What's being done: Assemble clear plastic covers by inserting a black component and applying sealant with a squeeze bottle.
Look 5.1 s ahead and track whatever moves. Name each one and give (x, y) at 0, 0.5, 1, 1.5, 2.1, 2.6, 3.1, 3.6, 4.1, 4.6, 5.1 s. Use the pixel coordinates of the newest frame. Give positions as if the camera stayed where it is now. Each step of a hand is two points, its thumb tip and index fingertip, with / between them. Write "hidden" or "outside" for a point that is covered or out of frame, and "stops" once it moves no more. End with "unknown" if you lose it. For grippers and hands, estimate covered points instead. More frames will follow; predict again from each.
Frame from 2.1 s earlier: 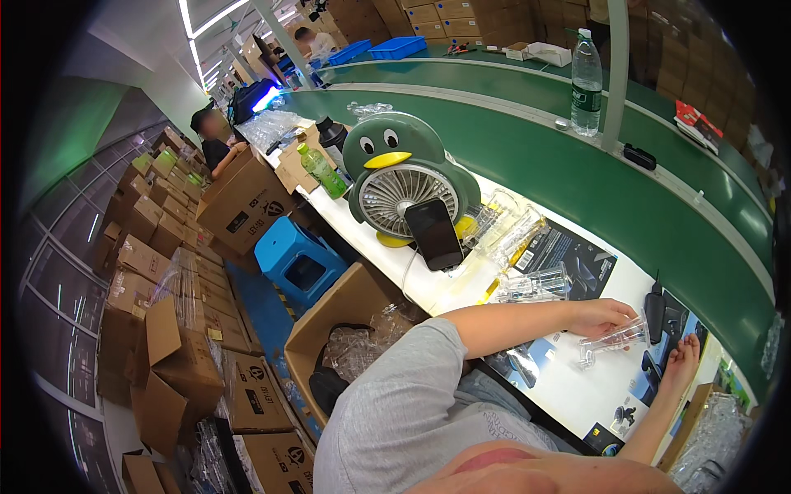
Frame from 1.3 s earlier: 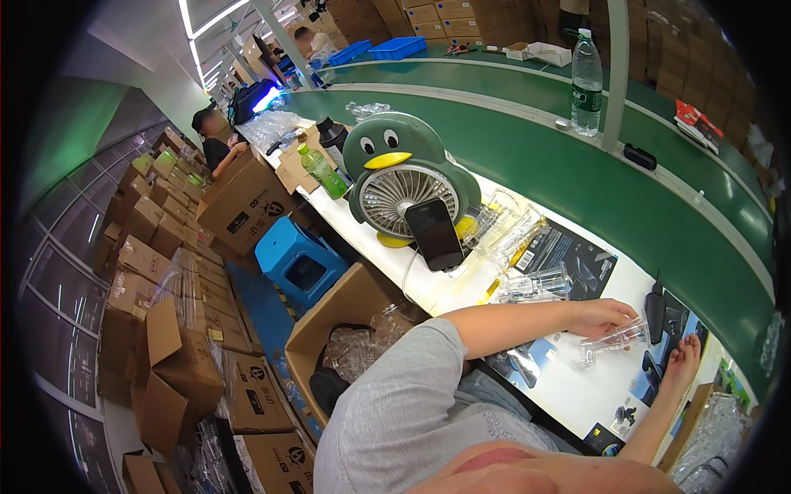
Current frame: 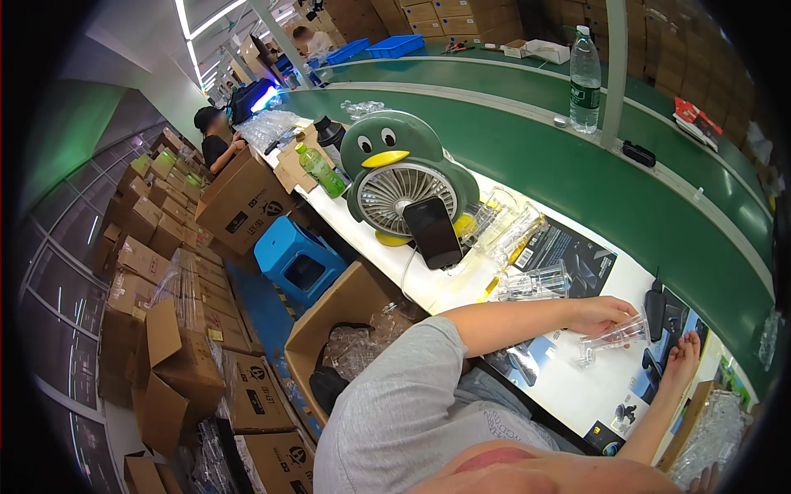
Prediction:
clear plastic flared cover: (613, 337) (610, 339) (607, 339) (621, 343) (620, 339) (621, 343) (618, 342) (610, 344) (633, 331) (697, 369) (749, 305)
left hand: (630, 319)/(637, 324) (626, 323)/(635, 326) (619, 321)/(625, 334) (617, 341)/(622, 331) (617, 342)/(619, 334) (617, 345)/(619, 338) (616, 345)/(618, 336) (608, 338)/(607, 331) (630, 324)/(629, 309) (700, 344)/(710, 314) (707, 285)/(714, 274)

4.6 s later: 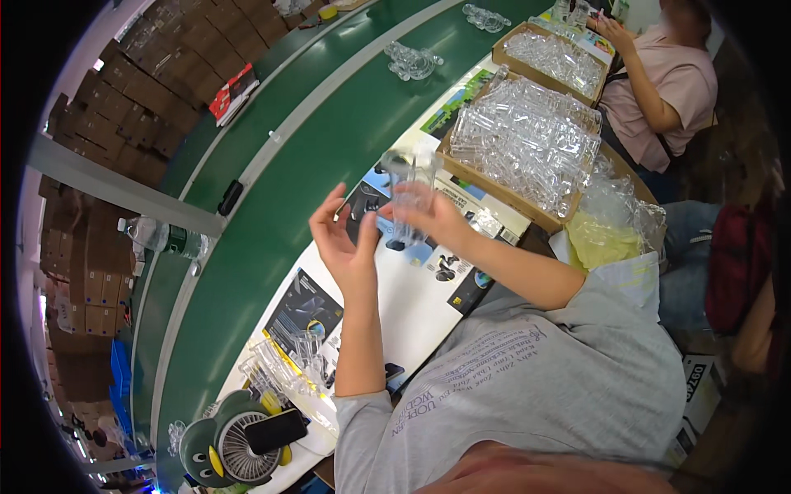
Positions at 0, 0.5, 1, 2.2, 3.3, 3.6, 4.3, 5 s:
clear plastic flared cover: (409, 195) (383, 75) (430, 37) (408, 281) (400, 288) (398, 323) (400, 333) (247, 273)
clear plastic body with side tubes: (414, 61) (412, 55) (410, 46) (279, 263) (293, 318) (298, 381) (308, 393) (272, 190)
left hand: (370, 214)/(342, 202) (314, 206)/(305, 194) (305, 191)/(299, 178) (197, 277)/(213, 232) (240, 378)/(209, 285) (276, 460)/(211, 380) (281, 474)/(219, 398) (301, 188)/(260, 165)
right hand: (397, 215)/(388, 191) (407, 50)/(407, 55) (423, 28)/(420, 34) (384, 290)/(374, 280) (396, 326)/(375, 276) (394, 334)/(368, 301) (383, 339)/(379, 310) (422, 259)/(406, 237)

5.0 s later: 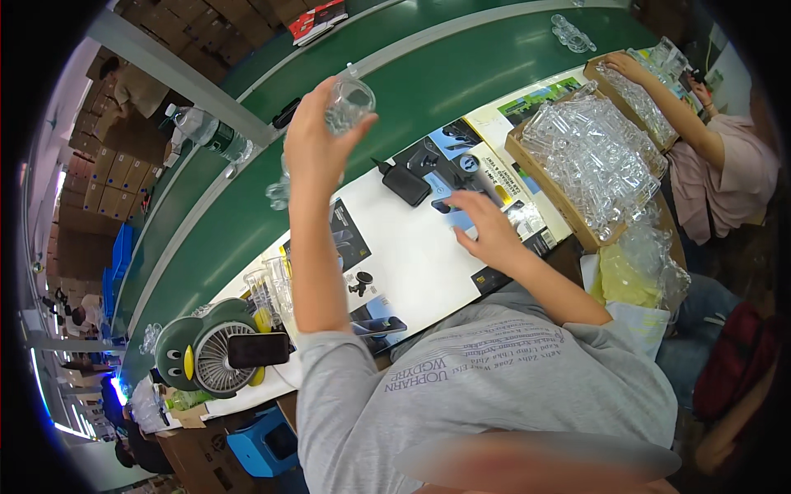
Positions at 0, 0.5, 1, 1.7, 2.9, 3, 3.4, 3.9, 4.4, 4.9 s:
clear plastic flared cover: (283, 190) (257, 212) (252, 214) (252, 214) (252, 214) (252, 214) hidden hidden hidden hidden
clear plastic body with side tubes: (336, 117) (302, 169) (290, 181) stops
clear plastic flared cover: (320, 287) (320, 287) (320, 287) (330, 237) (320, 218) stops
black squeeze bottle: (404, 183) (404, 183) (404, 183) (404, 181) (411, 157) (408, 160) stops
left hand: (369, 122)/(335, 88) (337, 167)/(322, 143) (328, 181)/(310, 163) (347, 249)/(316, 230) (345, 216)/(304, 215) stops
right hand: (460, 230)/(452, 203) (466, 247)/(456, 229) (450, 231)/(441, 214) (412, 196)/(404, 171) (414, 146)/(406, 153) (411, 148)/(404, 156) stops

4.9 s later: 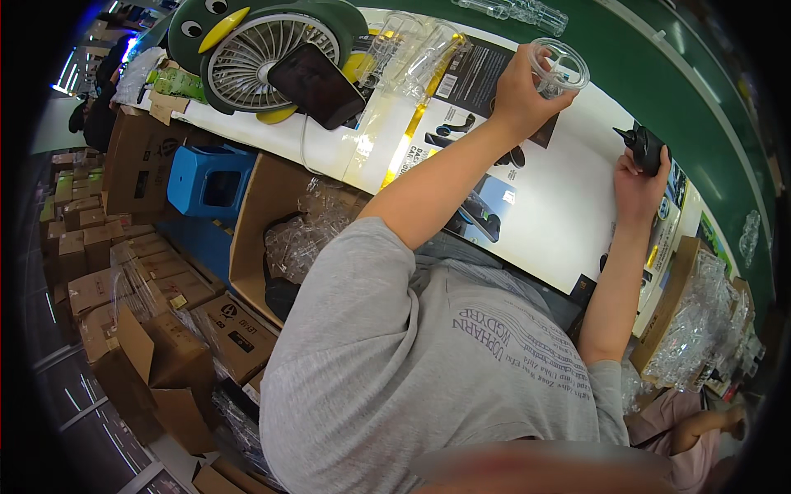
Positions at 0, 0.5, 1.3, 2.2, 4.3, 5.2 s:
clear plastic flared cover: (557, 68) (559, 68) (560, 68) (572, 81) (575, 99) hidden
black squeeze bottle: (644, 148) (644, 148) (645, 149) (654, 155) (655, 165) (657, 166)
left hand: (575, 99)/(547, 56) (575, 100)/(548, 57) (574, 99)/(547, 57) (576, 102)/(564, 60) (570, 104)/(578, 76) unknown

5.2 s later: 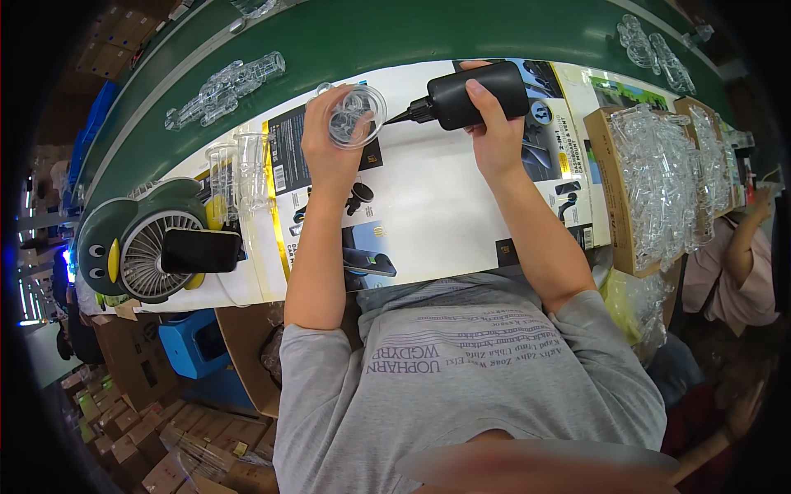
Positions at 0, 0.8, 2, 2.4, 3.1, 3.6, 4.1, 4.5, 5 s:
clear plastic flared cover: hidden (355, 114) (364, 100) (362, 104) (364, 132) (368, 144) (375, 164) (376, 174) (380, 187)
black squeeze bottle: (473, 96) (480, 95) (491, 86) (488, 86) (488, 87) (492, 87) (492, 89) (491, 90) (489, 95)
right hand: (472, 86)/(471, 67) (477, 84)/(477, 65) (492, 73)/(490, 58) (490, 73)/(486, 59) (489, 75)/(479, 61) (493, 76)/(481, 61) (495, 78)/(479, 63) (493, 80)/(479, 62) (490, 85)/(473, 66)

